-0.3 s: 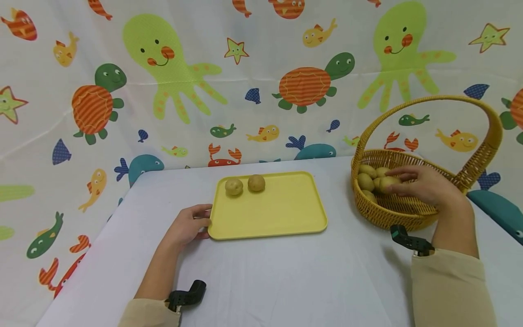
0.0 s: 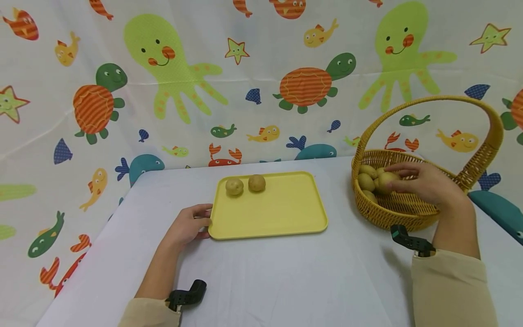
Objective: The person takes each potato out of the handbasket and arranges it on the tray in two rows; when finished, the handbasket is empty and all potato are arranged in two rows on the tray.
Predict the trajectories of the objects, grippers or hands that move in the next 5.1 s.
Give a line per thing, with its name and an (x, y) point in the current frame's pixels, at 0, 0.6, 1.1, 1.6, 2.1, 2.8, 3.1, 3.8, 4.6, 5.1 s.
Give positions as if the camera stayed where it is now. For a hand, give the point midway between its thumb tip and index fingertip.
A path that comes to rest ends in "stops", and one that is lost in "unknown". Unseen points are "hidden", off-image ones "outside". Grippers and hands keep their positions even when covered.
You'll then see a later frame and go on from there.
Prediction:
small yellow-brown potato: (388, 182) (378, 171) (366, 169) (354, 167) (334, 166) (309, 172) (301, 174) (292, 176) (281, 183) (279, 184)
right hand: (381, 177) (373, 168) (363, 165) (351, 166) (331, 164) (305, 169) (297, 170) (287, 174) (274, 180) (272, 180)

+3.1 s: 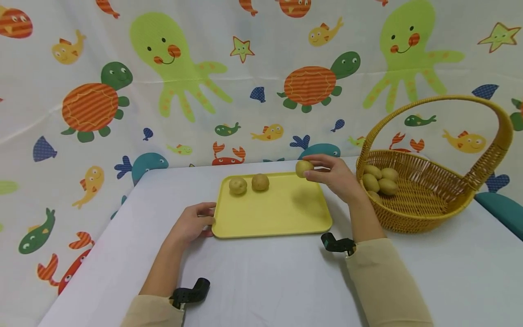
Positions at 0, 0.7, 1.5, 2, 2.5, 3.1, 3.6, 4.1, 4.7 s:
small yellow-brown potato: (304, 169) (295, 173) (283, 180) (282, 181) stops
right hand: (300, 166) (290, 170) (277, 177) (275, 178) (274, 177) (277, 175) (281, 166) (283, 158) (290, 148)

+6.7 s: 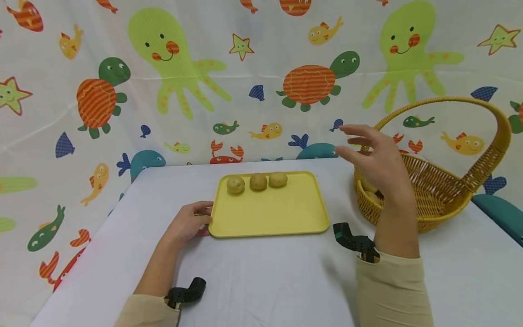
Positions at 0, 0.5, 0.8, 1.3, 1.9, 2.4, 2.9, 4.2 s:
small yellow-brown potato: (371, 196) (371, 196) (371, 196) (371, 196) (371, 196) (371, 196) (371, 194) (368, 168)
right hand: (335, 137) (353, 140) (366, 143) (380, 151) (371, 184) (366, 196) (365, 194) (366, 165)

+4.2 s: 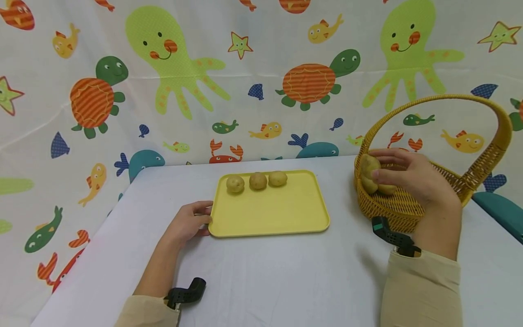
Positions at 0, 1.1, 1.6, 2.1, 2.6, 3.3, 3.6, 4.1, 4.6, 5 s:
small yellow-brown potato: (369, 167) (349, 152) (332, 154) (314, 159) (310, 169) (309, 172) (306, 174) (304, 178) (296, 179) (298, 179)
right hand: (366, 164) (345, 147) (327, 151) (309, 156) (305, 166) (303, 169) (301, 172) (298, 175) stops

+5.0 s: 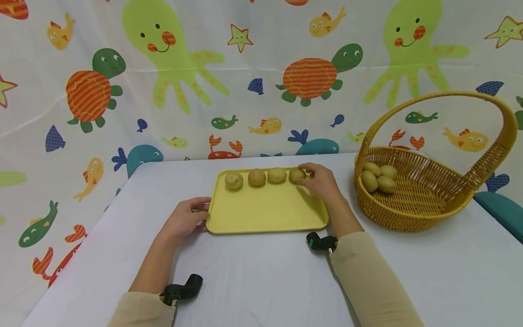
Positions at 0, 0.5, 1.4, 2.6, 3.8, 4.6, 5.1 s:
right hand: (295, 173) (294, 166) (300, 145) (315, 129) (351, 130) (379, 144) (383, 158)

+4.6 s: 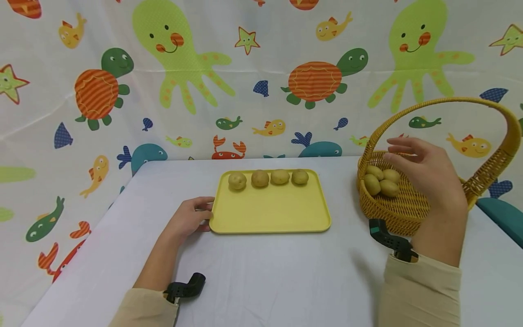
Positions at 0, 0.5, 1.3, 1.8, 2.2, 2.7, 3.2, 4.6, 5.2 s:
small yellow-brown potato: (389, 188) (389, 188) (390, 188) (389, 189) (389, 186) (392, 177) (395, 165) (374, 150) (359, 147)
right hand: (383, 148) (386, 162) (389, 185) (388, 187) (390, 183) (392, 172) (395, 159) (375, 149) (362, 146)

